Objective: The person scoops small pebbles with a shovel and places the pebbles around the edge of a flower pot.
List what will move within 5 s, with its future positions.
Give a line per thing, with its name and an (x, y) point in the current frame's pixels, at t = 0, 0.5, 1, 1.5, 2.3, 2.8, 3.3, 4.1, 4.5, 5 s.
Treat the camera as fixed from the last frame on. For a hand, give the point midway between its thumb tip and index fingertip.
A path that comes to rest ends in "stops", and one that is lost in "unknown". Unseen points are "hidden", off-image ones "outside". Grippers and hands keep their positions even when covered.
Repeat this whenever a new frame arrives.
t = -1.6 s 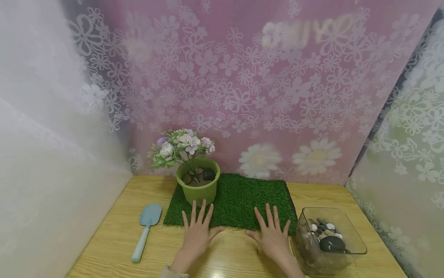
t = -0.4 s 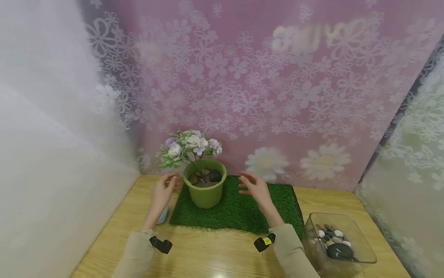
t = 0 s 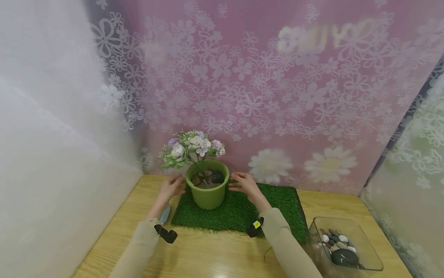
green flower pot with flowers: (207, 185) (208, 185) (208, 184) (219, 181) (242, 182) (245, 187) stops
left hand: (187, 176) (191, 176) (192, 175) (203, 170) (227, 171) (231, 176) (230, 176) (228, 177) (225, 179) (246, 184)
right hand: (237, 174) (231, 174) (232, 174) (244, 171) (269, 174) (272, 179) (272, 179) (275, 180) (273, 180) (286, 186)

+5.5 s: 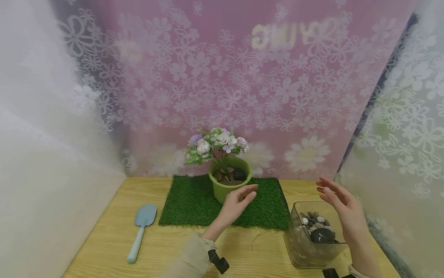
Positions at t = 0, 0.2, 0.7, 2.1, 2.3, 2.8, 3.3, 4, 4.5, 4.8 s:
clear container of pebbles: (317, 234) (317, 234) (317, 234) (301, 235) (298, 235) (295, 234) (295, 235) (292, 235) (278, 232) (270, 231)
left hand: (261, 189) (271, 194) (297, 213) (288, 220) (285, 220) (283, 220) (283, 220) (281, 220) (266, 218) (257, 217)
right hand: (325, 183) (344, 190) (339, 206) (323, 209) (320, 208) (319, 212) (323, 219) (318, 219) (303, 218) (295, 218)

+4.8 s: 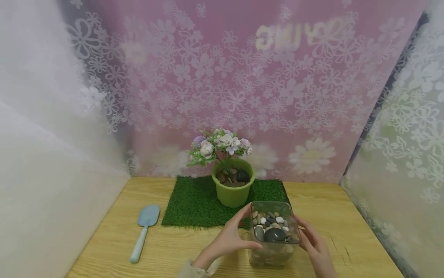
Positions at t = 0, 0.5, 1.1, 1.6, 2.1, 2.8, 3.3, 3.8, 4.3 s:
clear container of pebbles: (273, 234) (260, 232) (246, 231) (238, 229) stops
left hand: (260, 219) (247, 219) (234, 218) (227, 216) stops
right hand: (299, 221) (286, 220) (272, 218) (264, 216) (261, 215) (261, 214) (261, 213) (259, 214) (256, 217)

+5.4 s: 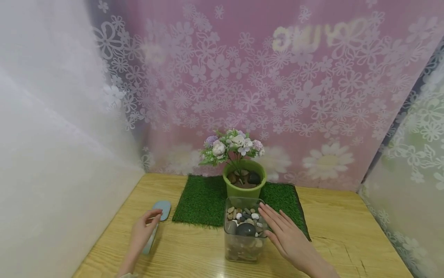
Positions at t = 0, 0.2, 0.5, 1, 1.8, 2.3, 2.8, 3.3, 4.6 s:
light blue shovel: (157, 219) (157, 219) (157, 220) (155, 219) (155, 212) (168, 195) (195, 185) (220, 186) (233, 202)
left hand: (168, 212) (159, 219) (159, 229) (152, 231) (149, 220) (163, 202) (185, 188) (208, 184) (233, 189)

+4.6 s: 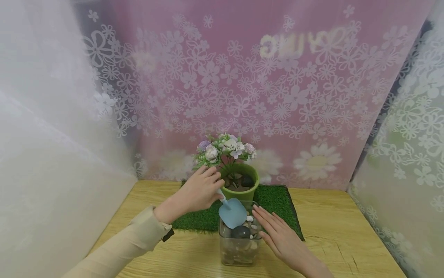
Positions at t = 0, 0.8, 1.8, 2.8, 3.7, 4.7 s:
light blue shovel: (226, 204) (229, 212) (230, 218) (232, 219) (223, 214) (220, 182)
large black pebble: (241, 232) (245, 232) (248, 231) (251, 230) (243, 221) (239, 183)
left hand: (227, 191) (229, 199) (225, 209) (224, 211) (214, 208) (211, 181)

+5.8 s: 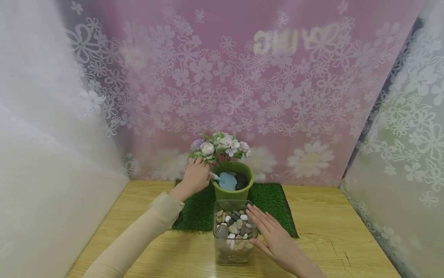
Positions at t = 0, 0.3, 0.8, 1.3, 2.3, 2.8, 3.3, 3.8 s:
light blue shovel: (220, 178) (219, 176) (211, 178) (207, 180) (222, 198) (223, 204) (226, 213) (226, 215)
left hand: (215, 173) (215, 170) (204, 175) (201, 176) (225, 185) (226, 189) (231, 196) (231, 200)

